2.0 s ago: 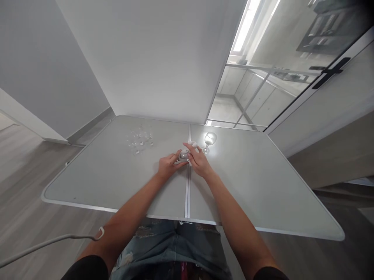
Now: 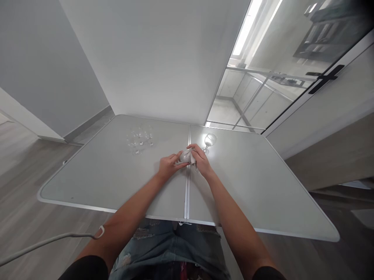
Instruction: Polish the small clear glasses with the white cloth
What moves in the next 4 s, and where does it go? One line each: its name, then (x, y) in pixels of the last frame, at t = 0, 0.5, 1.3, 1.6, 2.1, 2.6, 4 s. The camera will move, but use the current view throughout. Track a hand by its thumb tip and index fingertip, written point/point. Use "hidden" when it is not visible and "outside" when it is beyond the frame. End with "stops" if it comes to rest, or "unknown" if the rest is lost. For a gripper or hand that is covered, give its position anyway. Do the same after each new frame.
white cloth: (190, 157) (189, 158) (190, 157) (192, 156) (192, 155) (197, 150) (190, 149)
left hand: (187, 163)/(182, 152) (187, 164)/(183, 153) (187, 164)/(183, 153) (187, 164)/(183, 152) (187, 164)/(183, 152) (185, 161)/(182, 148) (186, 163)/(182, 164)
right hand: (193, 151)/(188, 149) (191, 152)/(186, 145) (192, 151)/(186, 146) (194, 152)/(190, 144) (194, 152)/(189, 146) (196, 152)/(199, 142) (187, 153)/(190, 148)

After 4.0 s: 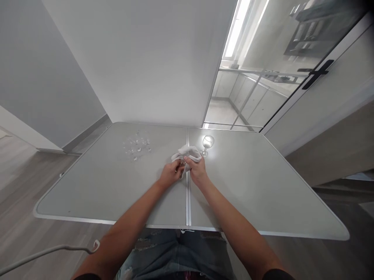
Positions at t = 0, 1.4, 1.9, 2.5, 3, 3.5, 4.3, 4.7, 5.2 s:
white cloth: (188, 153) (183, 150) (185, 152) (188, 159) (179, 152) (183, 162) (179, 175) (180, 173) (195, 156)
small clear stemmed glass: (185, 160) (190, 161) (189, 162) (188, 164) (181, 161) (178, 159) (173, 157) stops
left hand: (185, 167)/(181, 169) (185, 167)/(185, 172) (178, 167)/(180, 168) (185, 168)/(185, 171) (180, 167)/(181, 170) (179, 160)/(178, 167) (171, 155)/(171, 149) (170, 155)/(170, 149) (170, 154)/(169, 148)
right hand: (184, 158)/(188, 152) (205, 149)/(191, 150) (179, 162)/(177, 161) (205, 151)/(192, 151) (188, 156)/(183, 149) (178, 163)/(178, 163) (176, 164)/(178, 166) (176, 163)/(178, 167) (196, 150)/(194, 152)

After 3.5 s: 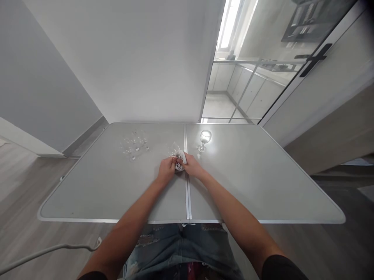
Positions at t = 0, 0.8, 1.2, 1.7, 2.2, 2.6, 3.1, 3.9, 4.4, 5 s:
white cloth: (182, 159) (178, 172) (178, 170) (193, 152) (178, 168) stops
small clear stemmed glass: (176, 156) (171, 155) (171, 155) (171, 155) (166, 153) (167, 153) (169, 153) (163, 151) (162, 154) (162, 154)
left hand: (177, 157)/(177, 164) (168, 153)/(169, 147) (168, 152)/(168, 147) (167, 152)/(166, 146) (163, 150)/(163, 144) (165, 151)/(165, 144) (167, 152)/(166, 145) (169, 153)/(159, 144) (173, 153)/(168, 152) (171, 153)/(166, 152)
right hand: (176, 160)/(176, 160) (174, 162)/(176, 163) (174, 161)/(177, 164) (193, 147)/(192, 148) (171, 165)/(172, 164) (173, 163)/(174, 162) (175, 161)/(175, 161) (179, 155)/(181, 153) (177, 159)/(177, 154) (179, 162)/(177, 155)

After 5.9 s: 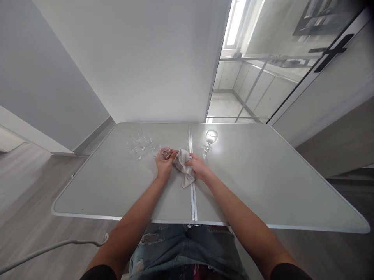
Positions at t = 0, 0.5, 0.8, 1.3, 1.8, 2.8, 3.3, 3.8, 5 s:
white cloth: (185, 167) (184, 163) (185, 164) (186, 157) (191, 160) (231, 145) (221, 159) (218, 159) (218, 167)
small clear stemmed glass: (166, 153) (166, 153) (165, 153) (166, 151) (171, 151) (263, 134) (225, 142) (223, 141) (220, 144)
left hand: (176, 152)/(171, 152) (176, 152)/(171, 152) (176, 152)/(171, 152) (177, 152)/(173, 150) (177, 152)/(173, 147) (179, 155)/(179, 153) (179, 155)/(179, 153) (175, 153)/(176, 153) (141, 149)/(131, 149)
right hand: (185, 163)/(182, 156) (187, 161)/(184, 155) (187, 161)/(184, 155) (187, 156)/(184, 150) (193, 150)/(191, 156) (247, 135)/(243, 133) (222, 147)/(222, 146) (219, 146)/(220, 145) (213, 163)/(215, 158)

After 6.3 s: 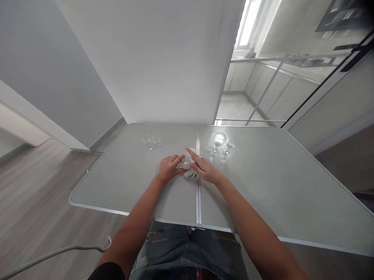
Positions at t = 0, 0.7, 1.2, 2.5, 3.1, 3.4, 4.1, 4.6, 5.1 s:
white cloth: (191, 164) (191, 164) (191, 165) (193, 166) (193, 165) (192, 165) (193, 167) (192, 163) (198, 153)
right hand: (191, 163)/(188, 148) (192, 159)/(187, 150) (192, 160)/(187, 150) (197, 155)/(190, 149) (197, 154)/(190, 147) (196, 155)/(189, 151) (197, 152)/(188, 151) (196, 153)/(189, 150) (204, 150)/(201, 142)

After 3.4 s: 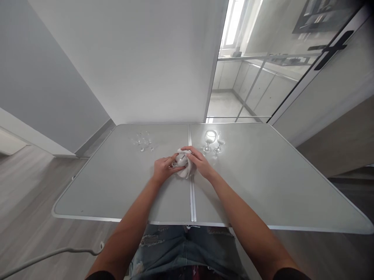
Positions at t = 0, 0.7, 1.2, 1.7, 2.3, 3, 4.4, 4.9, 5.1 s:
white cloth: (185, 165) (185, 167) (184, 163) (190, 153) (186, 149) (190, 161) (179, 156) (180, 153) (186, 167)
left hand: (183, 167)/(179, 156) (183, 166)/(178, 156) (182, 165)/(177, 155) (179, 162)/(175, 153) (179, 158)/(183, 165) (181, 162)/(182, 161) (178, 159)/(179, 160) (175, 166)/(176, 167) (176, 168)/(179, 168)
right hand: (187, 154)/(181, 151) (189, 151)/(180, 151) (187, 153)/(181, 150) (195, 149)/(193, 141) (187, 156)/(181, 148) (191, 148)/(186, 150) (184, 156)/(186, 143) (182, 161)/(176, 156) (184, 156)/(184, 159)

